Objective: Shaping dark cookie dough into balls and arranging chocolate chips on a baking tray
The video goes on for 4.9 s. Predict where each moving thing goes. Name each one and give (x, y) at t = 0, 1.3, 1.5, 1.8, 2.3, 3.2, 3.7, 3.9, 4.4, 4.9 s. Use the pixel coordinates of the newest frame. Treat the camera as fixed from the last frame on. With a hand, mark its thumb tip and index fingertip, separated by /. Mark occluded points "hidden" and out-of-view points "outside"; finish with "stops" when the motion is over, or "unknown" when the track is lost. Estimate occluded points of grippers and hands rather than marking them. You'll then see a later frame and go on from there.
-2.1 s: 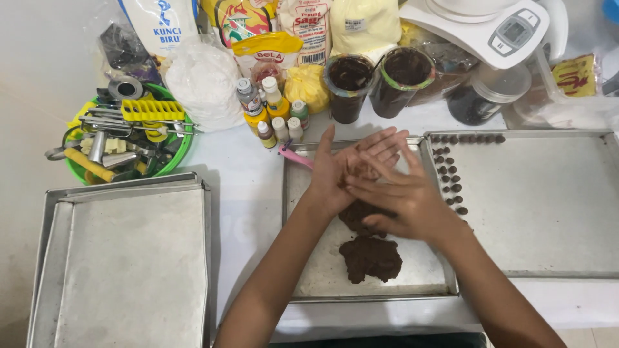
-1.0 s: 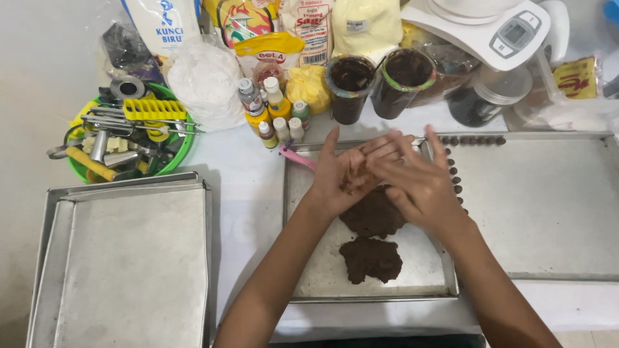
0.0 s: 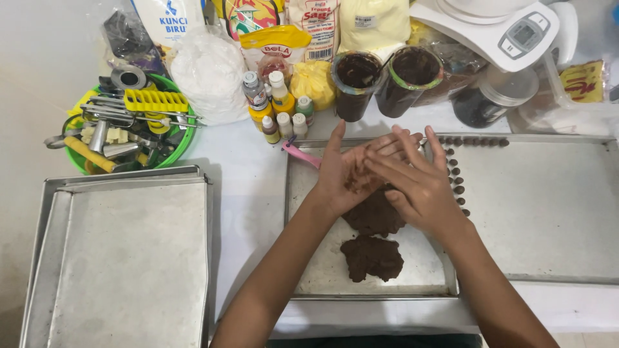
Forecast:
small dark dough ball: hidden (474, 143) (462, 148) (458, 148) stops
small lump of dark dough: hidden (426, 201) (426, 201) (426, 201) (426, 201) (425, 201) (429, 202) (429, 204) (418, 178) (414, 177)
left hand: (339, 122)/(399, 135) (341, 116)/(402, 128) (341, 116)/(400, 128) (342, 116)/(400, 128) (342, 116)/(401, 128) (337, 116)/(393, 124) stops
right hand: (384, 198)/(366, 162) (471, 144)/(473, 140) (466, 153)/(463, 146) (475, 158)/(460, 147) (484, 157)/(468, 146) (427, 203)/(421, 195) (426, 212)/(421, 202) (425, 211)/(423, 204) (425, 175)/(418, 169) (420, 174)/(417, 172)

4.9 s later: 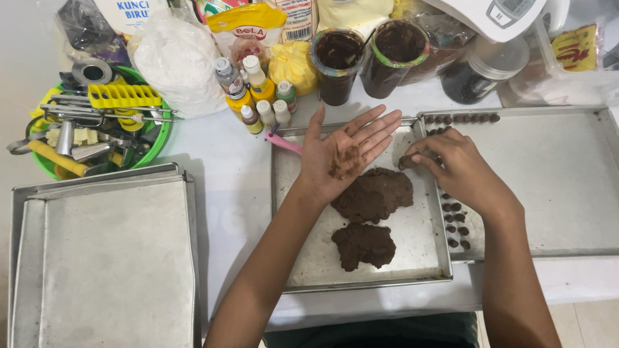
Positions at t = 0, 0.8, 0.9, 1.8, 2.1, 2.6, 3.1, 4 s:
left hand: (325, 104)/(385, 109) (323, 110)/(382, 111) (323, 108)/(382, 108) (316, 104)/(380, 103) (317, 106)/(379, 106) (314, 108)/(379, 108) (310, 106)/(377, 106) (325, 111)/(384, 108)
right hand: (412, 160)/(408, 159) (363, 158)/(352, 150) (349, 166)/(342, 155) (361, 181)/(354, 163) (350, 201)/(338, 167) (338, 205)/(334, 151) (359, 214)/(342, 175) (340, 219)/(329, 164)

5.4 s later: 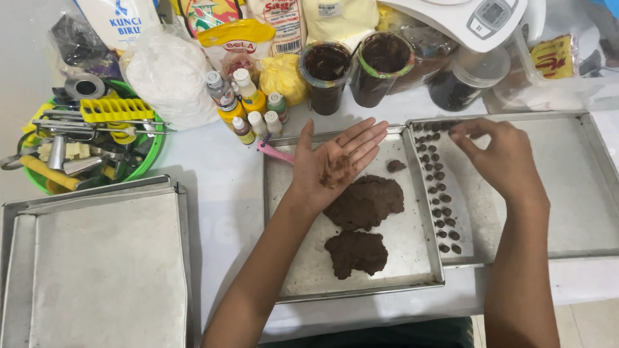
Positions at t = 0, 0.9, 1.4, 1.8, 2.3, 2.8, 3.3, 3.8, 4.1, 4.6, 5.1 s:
small dark dough ball: (453, 133) (442, 147) hidden hidden hidden hidden hidden hidden hidden (444, 146) (444, 146)
small dark dough ball: hidden hidden hidden hidden hidden hidden hidden (406, 162) (405, 163) (352, 161) hidden
left hand: (311, 117)/(373, 121) (308, 116)/(370, 120) (307, 116)/(365, 117) (305, 116)/(366, 115) (304, 118)/(367, 115) (308, 117)/(367, 115) (316, 122)/(367, 113) (317, 123)/(366, 113) (317, 123)/(365, 112) (321, 126)/(367, 116) (314, 123)/(368, 114)
right hand: (453, 135)/(453, 136) (450, 149)/(447, 141) (402, 175)/(397, 159) (392, 174)/(395, 165) (399, 168)/(400, 164) (399, 166)/(393, 164) (388, 173)/(392, 164) (401, 168)/(401, 160) (404, 169)/(400, 159) (356, 168)/(352, 162) (336, 204)/(333, 181)

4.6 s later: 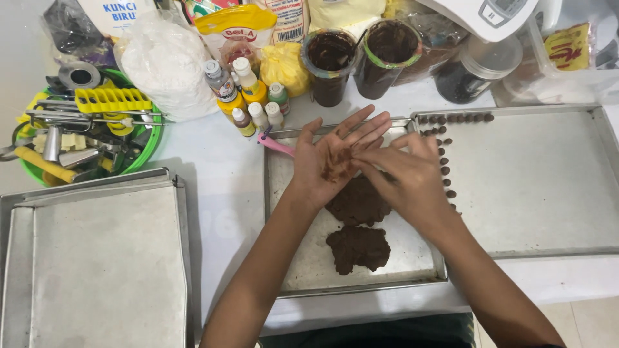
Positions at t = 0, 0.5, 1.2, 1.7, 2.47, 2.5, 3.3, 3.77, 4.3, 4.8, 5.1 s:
left hand: (323, 118)/(370, 108) (316, 115)/(371, 107) (313, 111)/(377, 110) (315, 119)/(367, 127) (312, 110)/(376, 113) (312, 110)/(374, 114) (314, 111)/(376, 118) (311, 112)/(376, 117) (317, 104)/(378, 115) (313, 111)/(380, 115) (314, 111)/(380, 115)
right hand: (358, 162)/(354, 157) (337, 200)/(334, 176) (349, 203)/(337, 181) (343, 182)/(339, 146) (344, 210)/(330, 174) (353, 206)/(336, 175) (340, 181)/(338, 141) (343, 207)/(329, 174) (341, 185)/(336, 141) (358, 193)/(344, 169) (357, 199)/(343, 176)

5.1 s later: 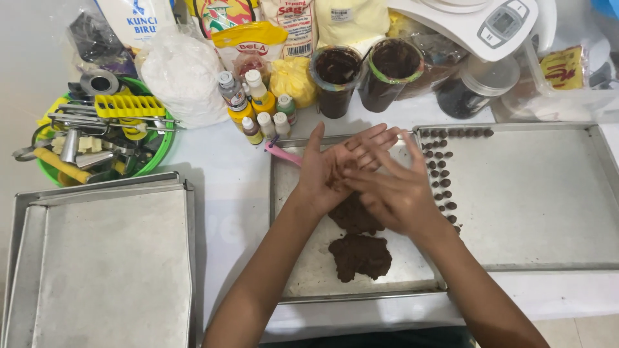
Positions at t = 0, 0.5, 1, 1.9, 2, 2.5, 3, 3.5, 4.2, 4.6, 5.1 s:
small dark dough ball: hidden hidden (335, 173) (452, 163) stops
right hand: (361, 205)/(348, 184) (340, 206)/(328, 181) (342, 183)/(340, 166) (456, 166)/(452, 160) (455, 165)/(450, 159) (464, 164)/(453, 162) (403, 188)/(397, 173) (399, 182)/(399, 175) (401, 172)/(399, 171) (405, 170)/(399, 171) (402, 164)/(398, 157)

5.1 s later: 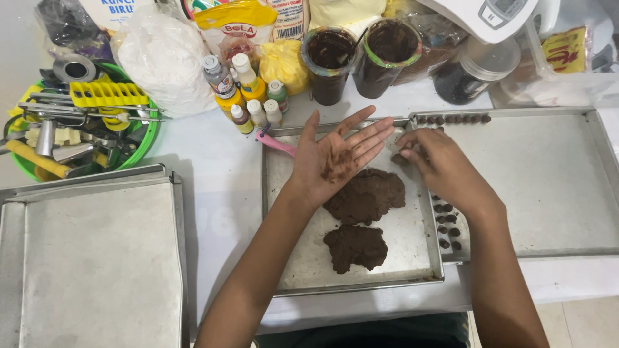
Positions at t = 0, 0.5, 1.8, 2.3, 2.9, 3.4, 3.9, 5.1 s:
small dark dough ball: (403, 148) (337, 161) hidden hidden (343, 158) hidden hidden (458, 157)
right hand: (400, 152)/(395, 145) (345, 169)/(341, 162) (339, 210)/(329, 178) (343, 182)/(345, 137) (358, 178)/(350, 149) (344, 208)/(332, 180) (344, 189)/(337, 156) (463, 164)/(458, 159)

